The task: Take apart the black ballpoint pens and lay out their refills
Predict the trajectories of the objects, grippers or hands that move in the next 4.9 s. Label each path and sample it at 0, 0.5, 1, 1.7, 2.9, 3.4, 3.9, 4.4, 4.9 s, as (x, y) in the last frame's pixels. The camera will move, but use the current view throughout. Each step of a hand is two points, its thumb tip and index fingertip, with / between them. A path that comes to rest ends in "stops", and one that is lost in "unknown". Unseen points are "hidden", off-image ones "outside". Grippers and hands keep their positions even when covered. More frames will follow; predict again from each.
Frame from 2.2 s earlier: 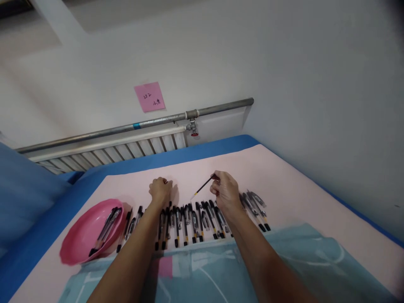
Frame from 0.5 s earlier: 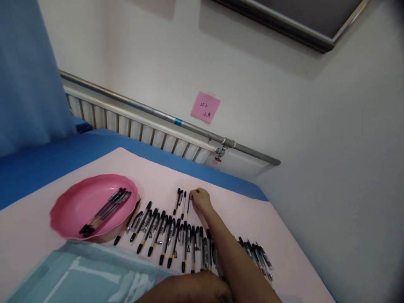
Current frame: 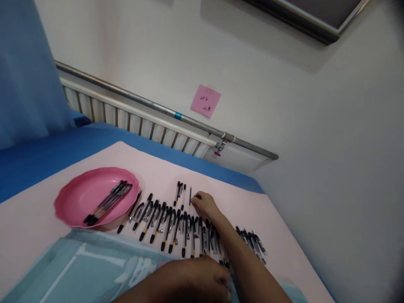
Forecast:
clear and black pen cap: (198, 196) (193, 199) (200, 195) (191, 193) (187, 195) stops
black ballpoint pen (barrel): hidden hidden hidden hidden hidden (122, 188) (125, 179) (216, 229) (215, 232)
clear and black pen cap: hidden hidden hidden hidden hidden hidden (129, 173) (223, 219) (224, 220)
left hand: (226, 298)/(228, 302) (232, 296)/outside (230, 300)/outside (223, 297)/outside (214, 261)/(213, 263) (121, 188)/(114, 190) (133, 179)/(130, 181) (219, 233)/(218, 231) unknown
right hand: (194, 199)/(192, 200) (191, 205)/(191, 203) (196, 198)/(194, 196) (191, 194)/(189, 191) (207, 212)/(206, 210) (214, 224)/(211, 222) (216, 225)/(212, 226) (224, 218)/(215, 224) (229, 214)/(220, 217)

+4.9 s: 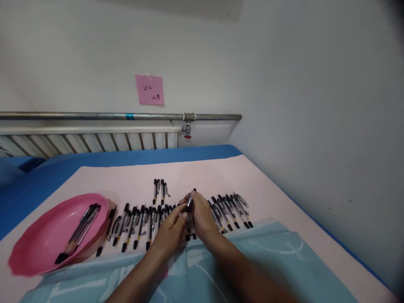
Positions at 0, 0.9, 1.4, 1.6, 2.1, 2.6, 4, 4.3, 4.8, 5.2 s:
black ballpoint pen (barrel): (186, 211) (177, 216) (174, 219) (173, 216) (177, 215) (178, 215) (180, 218) (169, 220) (174, 216) (185, 195)
thin black ink refill: hidden hidden hidden hidden hidden hidden (191, 200) (206, 195) (185, 235) (193, 200)
clear and black pen cap: (192, 197) (194, 204) (192, 203) (191, 204) (195, 203) (193, 204) (209, 194) (204, 199) (193, 206) (204, 186)
right hand: (195, 190)/(189, 197) (181, 203)/(185, 205) (176, 202)/(181, 203) (179, 200)/(183, 203) (180, 200)/(181, 202) (180, 201)/(181, 202) (196, 188)/(199, 192) (213, 181)/(215, 185) (178, 205)/(180, 207) (188, 182)/(192, 186)

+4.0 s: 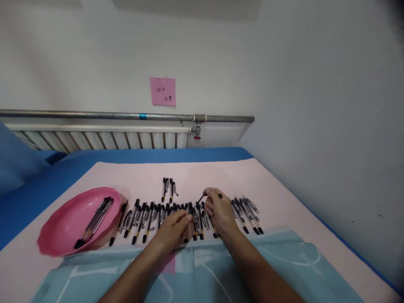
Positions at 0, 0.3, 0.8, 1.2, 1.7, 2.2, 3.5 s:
black ballpoint pen (barrel): (189, 217) (178, 218) (183, 215) (194, 195) (185, 183) (179, 188) (174, 187)
thin black ink refill: (200, 200) (216, 197) (194, 235) (202, 201) (189, 184) (182, 189) (175, 187)
clear and black pen cap: (219, 196) (213, 200) (203, 207) (213, 187) (193, 169) (186, 172) (181, 183)
left hand: (196, 212)/(191, 223) (188, 212)/(186, 219) (189, 213)/(188, 201) (179, 207)/(182, 210) (190, 220)/(192, 226) (192, 224)/(194, 228) (191, 224)/(192, 229)
right hand: (206, 189)/(208, 193) (223, 183)/(225, 188) (187, 205)/(189, 206) (198, 183)/(201, 187) (184, 167)/(184, 169) (177, 173)/(178, 174) (178, 187)/(177, 189)

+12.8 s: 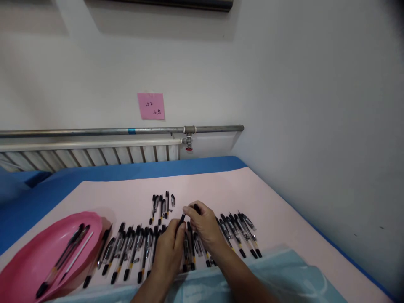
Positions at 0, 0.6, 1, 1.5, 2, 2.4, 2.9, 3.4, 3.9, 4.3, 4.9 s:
black ballpoint pen (barrel): (180, 225) (182, 225) (181, 224) (181, 225) (181, 225) (183, 226) (177, 223) (177, 224) (170, 222) (185, 198) (176, 206)
thin black ink refill: hidden hidden hidden hidden hidden (188, 215) (212, 201) (183, 217) (172, 228) (186, 188) (181, 193)
clear and black pen cap: (195, 207) (196, 209) (198, 209) (195, 211) (193, 208) (199, 204) (232, 192) (208, 198) (198, 195) (191, 193) (185, 196)
left hand: (186, 223)/(187, 231) (186, 224)/(187, 235) (186, 224)/(187, 235) (186, 224)/(187, 234) (186, 224)/(186, 235) (189, 226)/(188, 237) (183, 223)/(181, 234) (187, 223)/(182, 233) (175, 216)/(176, 213) (153, 206)/(159, 206) (153, 205)/(160, 207)
right hand: (186, 208)/(188, 212) (185, 208)/(186, 210) (185, 208)/(185, 209) (183, 211)/(186, 214) (183, 211)/(185, 214) (189, 204)/(190, 208) (219, 188)/(221, 191) (198, 198)/(199, 202) (171, 229)/(167, 229) (184, 194)/(184, 199) (179, 197)/(180, 204)

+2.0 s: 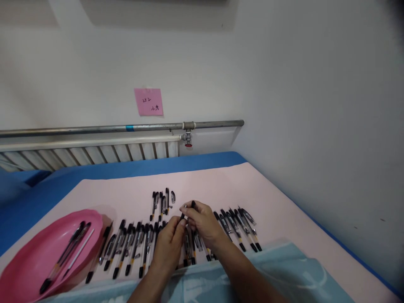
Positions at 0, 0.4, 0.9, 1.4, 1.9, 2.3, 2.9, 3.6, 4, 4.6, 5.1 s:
black ballpoint pen (barrel): (181, 221) (182, 222) (176, 220) (176, 220) (169, 218) (184, 194) (176, 203) stops
thin black ink refill: hidden (188, 211) (212, 197) (182, 213) (172, 224) (185, 185) (180, 190) (177, 202) stops
clear and black pen cap: (193, 205) (198, 200) (232, 188) (208, 194) (198, 191) (190, 190) (184, 193) (185, 195) (185, 196) (179, 194) (177, 194)
left hand: (185, 220)/(185, 231) (188, 222)/(188, 233) (183, 219)/(180, 230) (186, 219)/(181, 229) (174, 212)/(176, 210) (151, 203)/(158, 203) (152, 202)/(159, 203) (152, 202)/(158, 204) (153, 202)/(158, 204) (156, 203)/(161, 206) (159, 204)/(163, 208)
right hand: (183, 207)/(184, 210) (188, 201)/(190, 205) (218, 184)/(221, 187) (197, 194)/(199, 198) (171, 225)/(166, 226) (183, 190)/(184, 195) (179, 194)/(180, 200) (179, 197)/(182, 204) (181, 199)/(182, 204) (185, 197)/(179, 194) (184, 199)/(176, 193)

